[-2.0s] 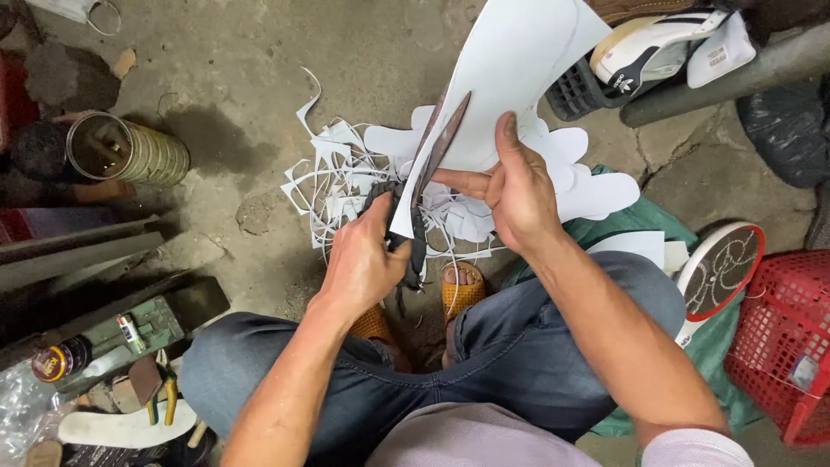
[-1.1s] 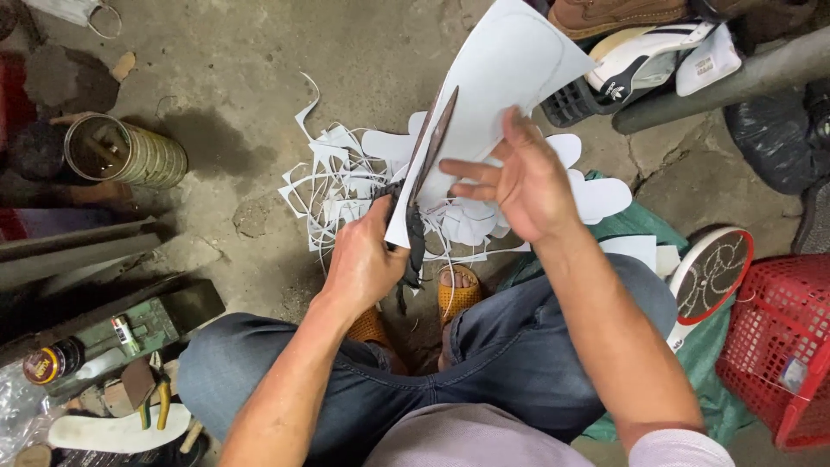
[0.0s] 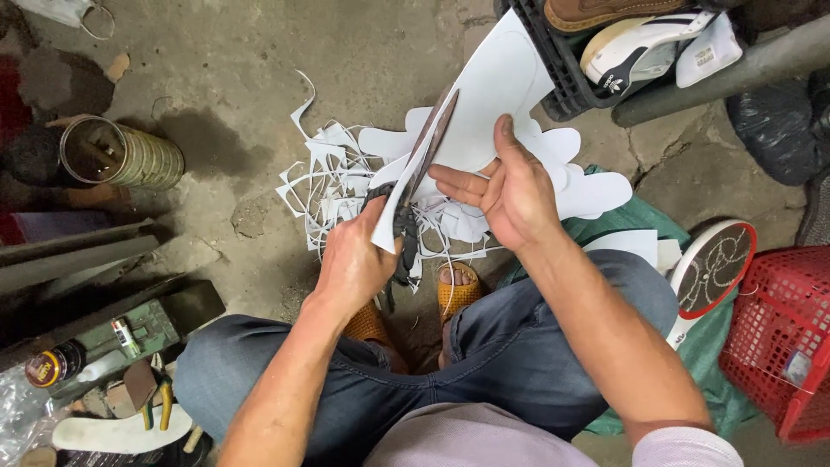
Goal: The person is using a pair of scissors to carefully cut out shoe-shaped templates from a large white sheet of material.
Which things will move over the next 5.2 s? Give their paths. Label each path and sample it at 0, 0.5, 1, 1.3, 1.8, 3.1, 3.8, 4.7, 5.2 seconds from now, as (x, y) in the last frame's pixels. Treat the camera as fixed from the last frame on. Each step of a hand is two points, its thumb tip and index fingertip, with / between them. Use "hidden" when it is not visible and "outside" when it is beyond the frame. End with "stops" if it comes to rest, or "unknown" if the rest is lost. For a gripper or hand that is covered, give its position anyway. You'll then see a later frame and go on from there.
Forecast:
large metal scissors with black wrapped handles: (407, 192) (405, 187) (401, 183) (402, 181) (396, 176) stops
white sheet with traced insole outline: (485, 104) (476, 112) (454, 126) (455, 125) (444, 140) (437, 154) (438, 164) (456, 164) (454, 166)
left hand: (392, 245)/(389, 206) (394, 240)/(383, 215) (398, 240)/(384, 199) (390, 239)/(385, 208) (392, 237)/(383, 206) (385, 233)/(376, 200) (384, 229)/(375, 197) (387, 235)/(376, 199) (389, 246)/(372, 200)
right hand: (507, 124)/(483, 144) (495, 129)/(478, 158) (473, 134)/(462, 168) (475, 138)/(470, 174) (458, 132)/(459, 176) (454, 143)/(459, 180) (456, 147)/(458, 182) (481, 145)/(472, 169) (480, 156)/(471, 174)

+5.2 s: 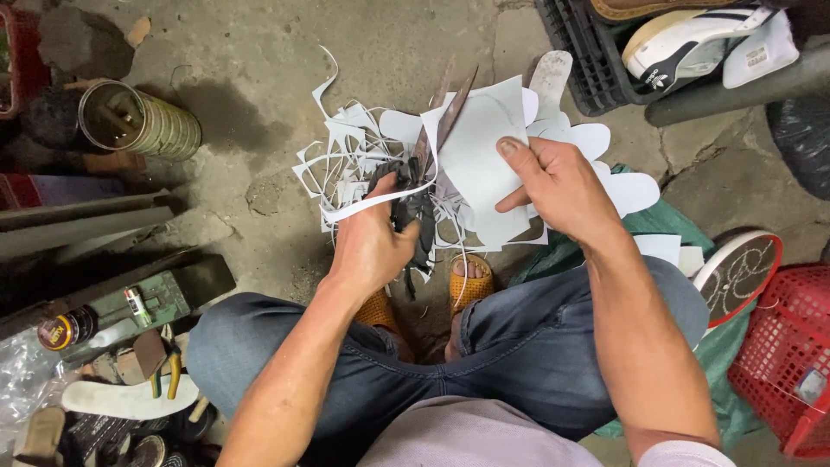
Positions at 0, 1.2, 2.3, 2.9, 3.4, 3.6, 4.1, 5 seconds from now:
large metal scissors with black wrapped handles: (420, 163) (429, 170) (434, 179) (436, 178) (417, 166) (417, 156) (413, 174) (416, 171)
white sheet with traced insole outline: (485, 156) (513, 152) (517, 158) (517, 153) (475, 81) (468, 39) (567, 78) (590, 119)
left hand: (410, 234)/(396, 186) (414, 239)/(403, 189) (417, 245)/(405, 195) (410, 243)/(405, 202) (404, 228)/(390, 186) (410, 225)/(401, 183) (427, 235)/(427, 202) (420, 229)/(403, 183)
right hand: (515, 147)/(502, 165) (528, 134)/(540, 161) (533, 136)/(558, 164) (533, 136)/(557, 154) (458, 162)/(442, 184) (488, 133)/(434, 155) (526, 113)/(524, 124) (496, 136)/(484, 152)

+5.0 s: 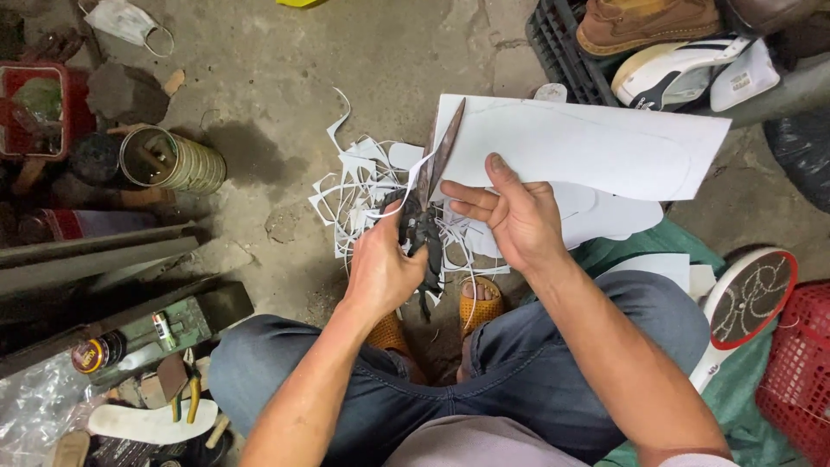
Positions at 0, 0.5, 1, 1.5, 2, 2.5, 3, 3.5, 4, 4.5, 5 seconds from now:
large metal scissors with black wrapped handles: (420, 197) (422, 197) (427, 198) (431, 201) (436, 199) (436, 204) (437, 203) (438, 204) stops
white sheet with traced insole outline: (577, 145) (577, 143) (589, 130) (581, 130) (589, 108) (596, 96) (583, 102) (590, 96) (565, 96) (575, 98) (558, 101)
left hand: (425, 251)/(408, 209) (424, 253)/(412, 214) (418, 255)/(408, 217) (433, 254)/(414, 210) (427, 258)/(420, 227) (434, 260)/(420, 219) (430, 260)/(420, 226) (426, 266)/(420, 227) (431, 262)/(423, 236) (425, 269)/(422, 238) (428, 264)/(420, 228)
right hand: (492, 163)/(481, 178) (493, 164)/(479, 176) (504, 158)/(496, 174) (498, 159)/(491, 188) (508, 155)/(501, 167) (511, 157)/(501, 162) (505, 160)/(493, 160) (518, 159)/(507, 158) (519, 150)/(499, 159) (527, 155)/(509, 156) (521, 153)/(505, 156)

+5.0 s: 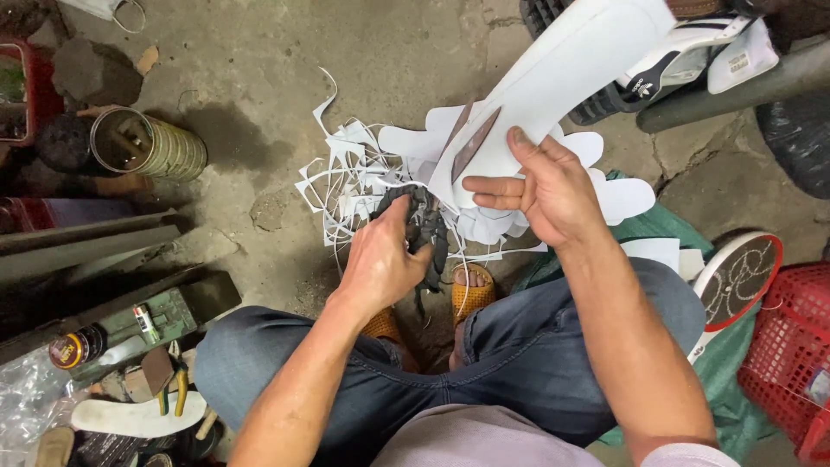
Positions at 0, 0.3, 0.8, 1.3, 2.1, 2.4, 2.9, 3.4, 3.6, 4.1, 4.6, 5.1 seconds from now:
white sheet with traced insole outline: (558, 80) (542, 86) (539, 85) (530, 93) (521, 107) (522, 110) (503, 112) (502, 115) (503, 116) (495, 118) (495, 125) (508, 125)
right hand: (518, 135)/(501, 139) (512, 137)/(496, 141) (510, 137)/(493, 142) (500, 142)/(492, 152) (521, 122)/(519, 150) (525, 123)/(516, 145) (500, 135)/(495, 157) (498, 137)/(502, 166) (499, 135)/(502, 162) (487, 140)/(498, 175) (534, 124)/(502, 140) (540, 126)/(519, 165)

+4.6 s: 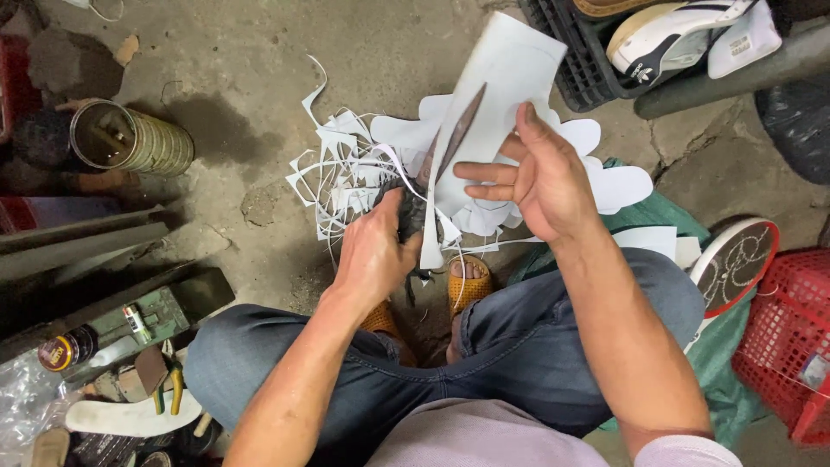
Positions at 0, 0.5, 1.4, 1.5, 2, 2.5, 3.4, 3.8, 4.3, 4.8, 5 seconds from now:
white sheet with traced insole outline: (490, 114) (504, 113) (498, 121) (491, 123) (480, 126) (479, 136) (482, 138) (473, 143) (474, 144) (468, 152) (469, 153)
right hand: (531, 112)/(498, 130) (537, 115)/(515, 155) (522, 114)/(499, 155) (511, 124)/(488, 162) (493, 126)/(488, 159) (506, 118)/(504, 151) (507, 119)/(504, 153) (489, 127)/(483, 152) (494, 125)/(483, 151) (477, 143)/(469, 159) (478, 142)/(469, 155)

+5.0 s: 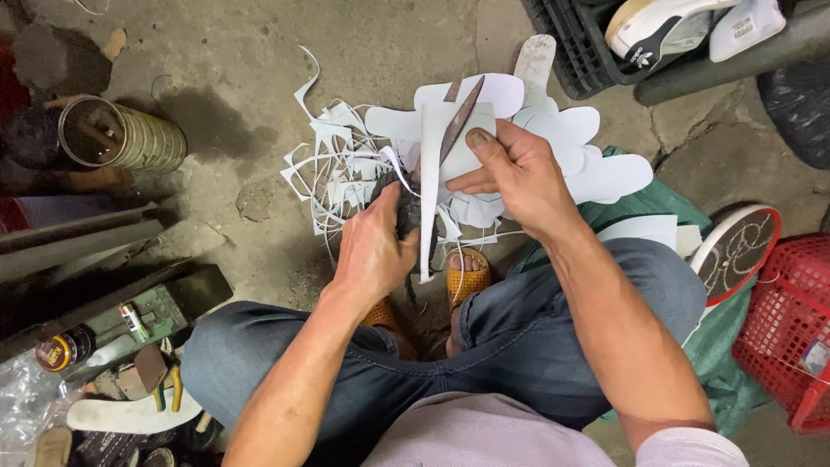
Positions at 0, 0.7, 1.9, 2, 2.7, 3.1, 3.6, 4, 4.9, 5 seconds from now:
large metal scissors with black wrapped handles: (425, 175) (430, 176) (435, 182) (435, 182) (438, 179) (440, 181) (443, 182) (439, 182) (446, 187) (447, 186)
white sheet with traced insole outline: (464, 144) (483, 157) (498, 160) (499, 160) (496, 164) (507, 160) (514, 157) (512, 155) (537, 149) (538, 150)
left hand: (407, 237)/(401, 195) (412, 236)/(407, 196) (411, 246)/(408, 207) (410, 248)/(408, 208) (414, 250)/(409, 212) (411, 250)/(409, 220) (421, 251)/(412, 222) (427, 250)/(413, 225) (407, 248)/(409, 232) (404, 248)/(411, 236)
right hand: (473, 132)/(464, 147) (473, 138)/(482, 157) (481, 150)/(498, 147) (484, 152)/(502, 147) (473, 168)/(493, 160) (496, 163)/(509, 141) (492, 158)/(502, 142) (484, 162)/(485, 138) (499, 171)/(546, 51) (496, 173)/(549, 53)

